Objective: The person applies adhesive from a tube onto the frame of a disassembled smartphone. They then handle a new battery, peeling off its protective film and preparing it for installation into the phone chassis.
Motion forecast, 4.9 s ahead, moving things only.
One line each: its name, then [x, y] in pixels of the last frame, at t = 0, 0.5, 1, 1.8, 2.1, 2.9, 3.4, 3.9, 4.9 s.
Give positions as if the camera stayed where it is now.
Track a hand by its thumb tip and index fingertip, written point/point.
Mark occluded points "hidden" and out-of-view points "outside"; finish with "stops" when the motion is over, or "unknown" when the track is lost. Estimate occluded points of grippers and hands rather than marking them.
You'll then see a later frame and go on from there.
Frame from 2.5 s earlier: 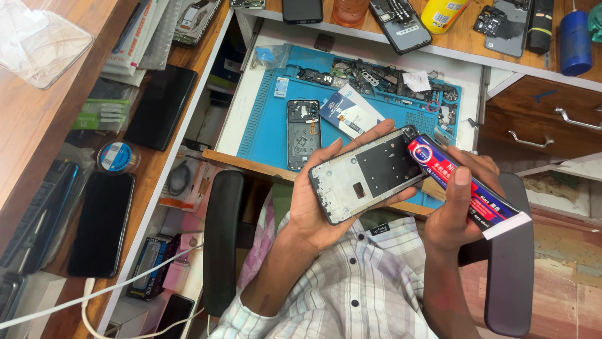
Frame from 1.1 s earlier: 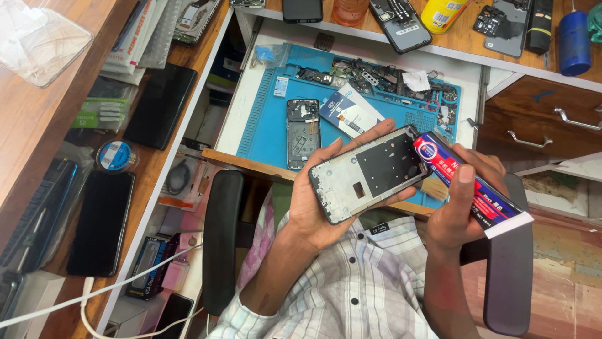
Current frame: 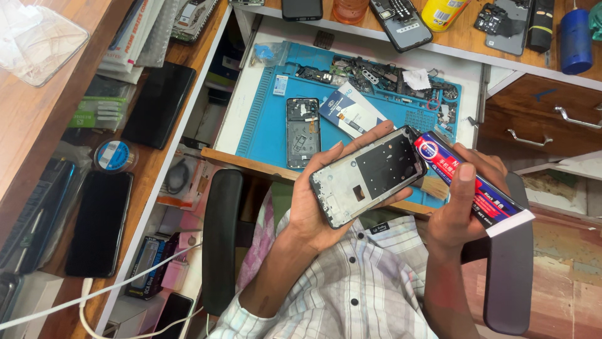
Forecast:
smartphone mid-frame chassis: [369, 176] [366, 175] [368, 177] [363, 174] [363, 175] [362, 173] [364, 173] [355, 172] [383, 241]
red and blue adhesive tube: [472, 185] [475, 187] [477, 185] [476, 189] [474, 189] [483, 190] [483, 189] [512, 184] [379, 185]
left hand: [335, 141]/[388, 125] [333, 143]/[387, 124] [331, 147]/[387, 127] [330, 148]/[383, 125] [330, 149]/[383, 124] [326, 146]/[380, 122] [327, 146]/[383, 123] [318, 144]/[373, 121] [349, 198]/[380, 153]
right hand: [463, 166]/[456, 156] [465, 168]/[458, 157] [468, 167]/[459, 158] [467, 172]/[459, 159] [465, 169]/[455, 159] [476, 172]/[467, 160] [474, 170]/[466, 157] [530, 184]/[514, 167] [406, 186]/[378, 166]

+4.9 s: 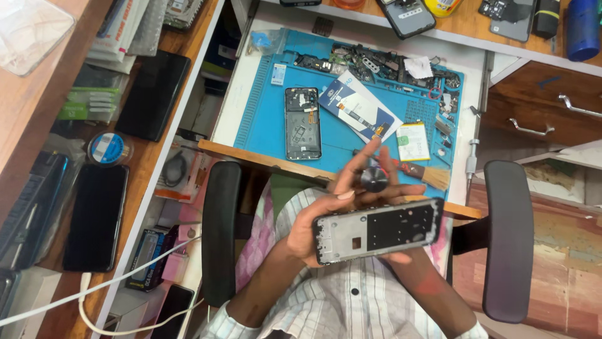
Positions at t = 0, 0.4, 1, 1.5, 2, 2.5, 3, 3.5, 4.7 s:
smartphone mid-frame chassis: [378, 232] [310, 215] [249, 206] [338, 200] [357, 204] [359, 203] [358, 204] [355, 204] [369, 227]
red and blue adhesive tube: [373, 176] [298, 167] [222, 157] [326, 153] [349, 163] [344, 163] [346, 160] [338, 161] [360, 186]
small black tube cap: [475, 110] [475, 110] [440, 100] [460, 101] [423, 136] [390, 146] [379, 144] [373, 143] hidden
left hand: [343, 189]/[374, 143] [255, 191]/[299, 133] [185, 197]/[218, 122] [297, 179]/[330, 119] [327, 175]/[358, 130] [329, 169]/[366, 127] [330, 167]/[364, 129] [327, 165]/[362, 126] [334, 189]/[392, 154]
right hand: [401, 176]/[372, 157] [349, 159]/[317, 154] [446, 105]/[452, 94] [457, 103]/[465, 100] [419, 134]/[449, 121] [397, 149]/[404, 130] [394, 146]/[392, 128] [388, 142]/[389, 125] [386, 160]/[371, 128]

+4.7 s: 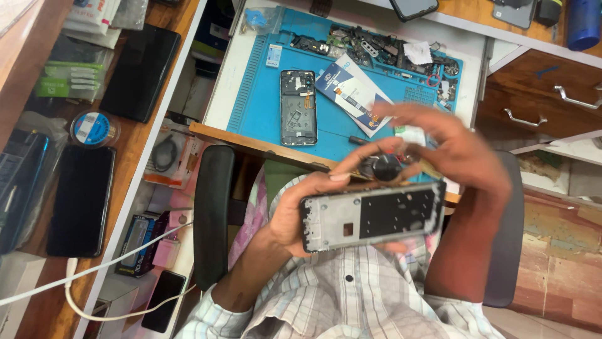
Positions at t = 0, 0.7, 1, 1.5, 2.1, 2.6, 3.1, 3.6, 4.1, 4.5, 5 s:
smartphone mid-frame chassis: [373, 217] [363, 194] [378, 198] [369, 199] [369, 202] [368, 200] [366, 197] [364, 184] [296, 165] [290, 169] [298, 166]
red and blue adhesive tube: [383, 167] [433, 113] [416, 109] stops
replacement phone display with blue and silver back: [353, 97] [353, 97] [353, 97] [353, 97] [353, 97] [353, 97] [353, 97] [353, 97] [353, 97] [339, 89] [350, 79]
left hand: [339, 177]/[398, 142] [326, 152]/[374, 114] [333, 146]/[391, 115] [346, 149]/[373, 114] [352, 150]/[376, 120] [352, 149]/[376, 119] [341, 145]/[379, 120] [319, 140]/[375, 113] [251, 143]/[282, 88] [245, 124]/[272, 85] [258, 123]/[279, 88]
right hand: [391, 148]/[376, 115] [434, 121]/[443, 124] [451, 117]/[456, 112] [376, 171]/[366, 165] [366, 178]/[359, 170] [375, 171]/[376, 174] [405, 172]/[400, 170] [573, 152]/[555, 166] [446, 115]/[435, 115] [344, 122]/[357, 69] [356, 117]/[364, 62]

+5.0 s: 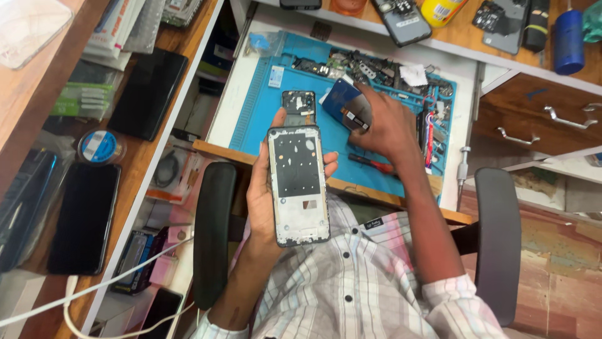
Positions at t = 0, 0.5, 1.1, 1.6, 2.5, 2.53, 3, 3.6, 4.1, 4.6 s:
smartphone mid-frame chassis: [298, 186] [315, 161] [321, 146] [313, 144] [347, 157] [347, 157] [355, 152] [355, 150] [364, 162] [367, 164]
replacement phone display with blue and silver back: [350, 107] [417, 125] [491, 156] [439, 188] [391, 189] [385, 187] [358, 189] [351, 190] [372, 186] [375, 175]
left hand: [260, 145]/[280, 111] [269, 121]/[304, 90] [259, 114]/[301, 71] [253, 132]/[282, 77] [351, 167]/[322, 77] [349, 169]/[322, 78] [366, 163]/[322, 83] [367, 156]/[320, 80] [382, 163]/[344, 89] [385, 163]/[354, 95]
right hand: [354, 135]/[361, 84] [465, 122]/[419, 107] [525, 192]/[471, 130] [424, 230]/[474, 148] [396, 227]/[399, 150] [393, 227]/[398, 150] [372, 225]/[382, 156] [372, 229]/[377, 159] [391, 221]/[398, 142] [388, 208]/[397, 143]

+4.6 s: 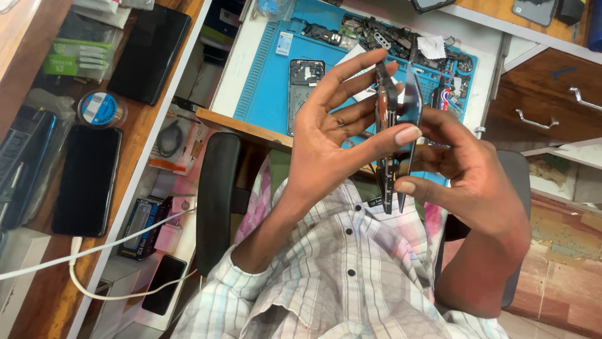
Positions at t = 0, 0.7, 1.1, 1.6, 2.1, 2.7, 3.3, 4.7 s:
smartphone mid-frame chassis: [386, 137] [380, 138] [360, 131] [350, 127] [349, 127] [345, 125] [353, 129] [363, 123]
replacement phone display with blue and silver back: [408, 135] [389, 136] [366, 111] [357, 109] [355, 110] [350, 108] [357, 112] [368, 122]
left hand: [406, 135]/[376, 60] [390, 129]/[362, 62] [363, 107]/[338, 47] [346, 102]/[325, 45] [343, 100]/[324, 44] [338, 104]/[320, 44] [358, 126]/[335, 43] [345, 111]/[352, 77]
right hand: [402, 187]/[415, 119] [390, 181]/[394, 114] [374, 168]/[373, 101] [365, 170]/[366, 99] [364, 171]/[362, 97] [359, 174]/[360, 96] [359, 188]/[371, 101] [356, 156]/[404, 92]

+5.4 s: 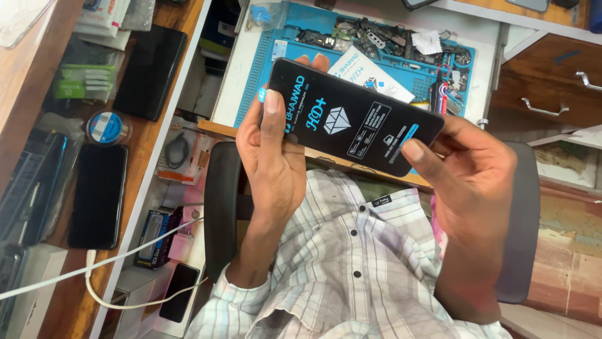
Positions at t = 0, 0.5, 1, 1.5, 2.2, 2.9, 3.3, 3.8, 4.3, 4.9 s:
smartphone mid-frame chassis: [354, 119] [357, 125] [377, 133] [375, 140] [340, 148] [343, 142] [347, 145] [354, 156] stops
replacement phone display with blue and silver back: [354, 117] [357, 123] [375, 138] [373, 146] hidden hidden hidden hidden hidden hidden
left hand: [269, 98]/[300, 72] [269, 103]/[300, 74] [344, 136]/[322, 77] [349, 150]/[325, 86] [277, 140]/[319, 79] [296, 117]/[363, 93] [315, 127]/[340, 84] [322, 127]/[351, 88] stops
right hand: [414, 147]/[419, 121] [418, 147]/[423, 129] [428, 160]/[442, 135] [418, 162]/[435, 143] [349, 189]/[354, 185] [352, 181]/[365, 160] [348, 166]/[360, 134] [360, 151]/[366, 135] [364, 150]/[361, 137] [370, 146]/[365, 137]

